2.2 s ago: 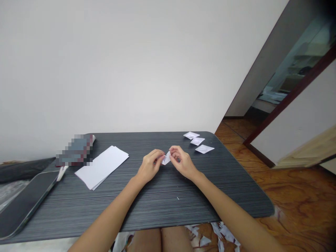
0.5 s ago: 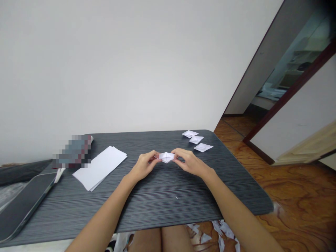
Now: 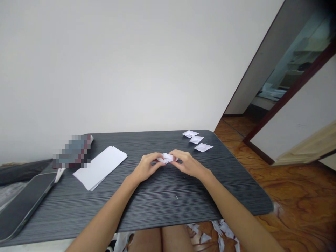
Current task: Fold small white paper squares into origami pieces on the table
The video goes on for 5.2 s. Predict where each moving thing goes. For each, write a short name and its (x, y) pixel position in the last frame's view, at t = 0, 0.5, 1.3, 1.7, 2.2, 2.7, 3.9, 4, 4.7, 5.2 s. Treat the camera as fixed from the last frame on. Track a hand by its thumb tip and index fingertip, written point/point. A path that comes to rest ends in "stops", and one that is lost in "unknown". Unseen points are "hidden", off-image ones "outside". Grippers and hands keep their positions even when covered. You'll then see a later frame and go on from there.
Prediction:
white origami paper boat: (167, 158) (166, 156) (165, 155) (163, 157) (162, 155) (162, 154) (165, 152) (162, 154) (166, 157) (166, 158)
left hand: (165, 164)/(165, 159) (163, 161)/(165, 156) (164, 160)/(162, 148) (166, 160)/(166, 160) (165, 157)/(165, 157) (164, 155)/(164, 155) (163, 153)/(166, 156) (167, 157)/(168, 160) (153, 149)/(161, 159) (157, 158)/(159, 161)
right hand: (172, 162)/(173, 164) (171, 161)/(167, 160) (169, 161)/(167, 151) (168, 162)/(167, 156) (169, 158)/(168, 155) (169, 154)/(168, 157) (175, 147)/(173, 158) (168, 153)/(169, 158) (172, 153)/(171, 163) (176, 157)/(175, 163)

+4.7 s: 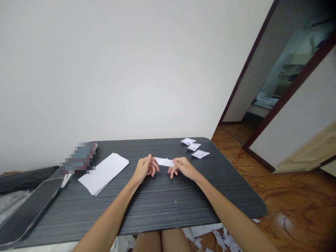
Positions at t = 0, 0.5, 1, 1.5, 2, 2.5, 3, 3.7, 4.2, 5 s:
white origami paper boat: (165, 162) (166, 163) (176, 162) (193, 167) (193, 165) (198, 164) stops
white paper sheet: (105, 173) (105, 173) (105, 173) (106, 169) (110, 167) (156, 156) (160, 157) (160, 156) (166, 169) (166, 168)
left hand: (154, 155)/(161, 165) (157, 163)/(159, 166) (154, 161)/(156, 157) (118, 178)/(116, 168) (112, 166)/(114, 168) (148, 146)/(149, 148) (151, 151)/(152, 152) (156, 155)/(153, 145) (162, 161)/(165, 155) (161, 158)/(163, 159)
right hand: (171, 159)/(170, 168) (175, 163)/(174, 169) (185, 163)/(183, 167) (205, 167)/(192, 159) (190, 174)/(184, 166) (164, 153)/(160, 153) (169, 154)/(166, 153) (176, 158)/(164, 154) (165, 157)/(162, 154) (168, 154)/(171, 156)

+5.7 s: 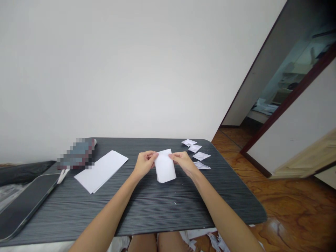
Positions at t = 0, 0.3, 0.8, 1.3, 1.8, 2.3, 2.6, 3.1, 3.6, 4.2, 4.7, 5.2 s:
white paper sheet: (165, 166) (162, 165) (157, 177) (151, 156) (160, 160) (165, 159) (167, 161) (166, 161) (169, 169) (170, 172) (166, 167) (155, 164)
left hand: (160, 154)/(160, 158) (157, 153)/(157, 156) (160, 159)/(160, 165) (143, 145)/(144, 152) (147, 146)/(152, 148) (159, 155)/(159, 158) (158, 156)/(160, 154) (161, 157)/(164, 158) (165, 163)/(168, 166) (168, 166)/(168, 172) (162, 159)/(162, 165) (156, 155)/(153, 163)
right hand: (169, 154)/(167, 157) (166, 159)/(164, 162) (158, 169)/(161, 175) (172, 160)/(167, 167) (166, 161)/(164, 159) (168, 157)/(165, 157) (170, 158)/(166, 155) (175, 158)/(167, 157) (165, 161)/(163, 163) (166, 161)/(166, 163) (168, 160)/(167, 165) (175, 153)/(174, 159)

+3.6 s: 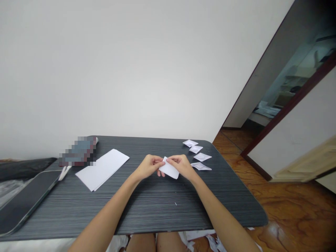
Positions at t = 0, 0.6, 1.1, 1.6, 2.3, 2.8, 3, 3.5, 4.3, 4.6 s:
white paper sheet: (170, 169) (171, 172) (167, 167) (156, 164) (170, 161) (171, 162) (171, 163) (168, 156) (169, 162) (169, 163)
left hand: (166, 163)/(169, 166) (169, 166)/(169, 171) (164, 158)/(163, 164) (157, 154)/(154, 163) (163, 157)/(167, 150) (164, 160)/(168, 153) (164, 160)/(166, 158) (163, 158)/(164, 157) (165, 159)/(165, 158) (166, 160)/(166, 159)
right hand: (167, 160)/(164, 163) (167, 161)/(167, 163) (169, 160)/(168, 165) (176, 153)/(175, 159) (172, 153)/(169, 159) (173, 154)/(172, 161) (173, 154)/(171, 160) (170, 157)/(170, 156) (171, 157)/(175, 159) (171, 157)/(175, 158)

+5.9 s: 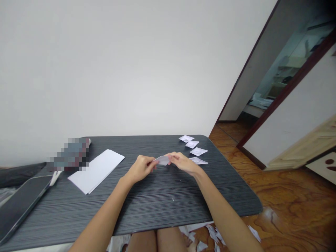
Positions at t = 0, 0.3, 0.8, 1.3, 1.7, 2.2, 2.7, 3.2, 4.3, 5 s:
white paper sheet: (163, 160) (164, 162) (165, 163) (166, 164) (166, 163) (166, 166) (165, 169) (169, 159) (161, 163) (162, 169)
left hand: (159, 162)/(158, 170) (163, 162)/(161, 171) (156, 153)/(161, 167) (158, 161)/(161, 163) (161, 162)/(161, 167) (160, 164)/(160, 170) (158, 163)/(158, 168) (150, 152)/(153, 155) (157, 155)/(156, 154) (160, 159)/(159, 158)
right hand: (166, 158)/(163, 161) (163, 161)/(159, 163) (167, 159)/(161, 157) (168, 161)/(161, 161) (168, 160)/(161, 155) (165, 162)/(164, 163) (164, 163)/(166, 171) (169, 155)/(171, 163) (159, 159)/(161, 158) (159, 160)/(160, 161)

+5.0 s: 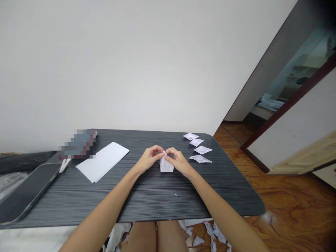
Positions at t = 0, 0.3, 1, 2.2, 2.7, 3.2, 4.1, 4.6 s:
left hand: (165, 154)/(164, 153) (164, 159)/(165, 158) (168, 173)/(166, 167) (162, 163)/(161, 167) (165, 165)/(167, 167) (162, 166)/(159, 166) (163, 163)/(163, 165) (155, 159)/(155, 160)
right hand: (164, 156)/(165, 156) (164, 160)/(165, 159) (172, 175)/(166, 167) (173, 163)/(175, 167) (174, 166)/(168, 168) (171, 165)/(174, 165) (172, 163)/(169, 165) (171, 161)/(166, 157)

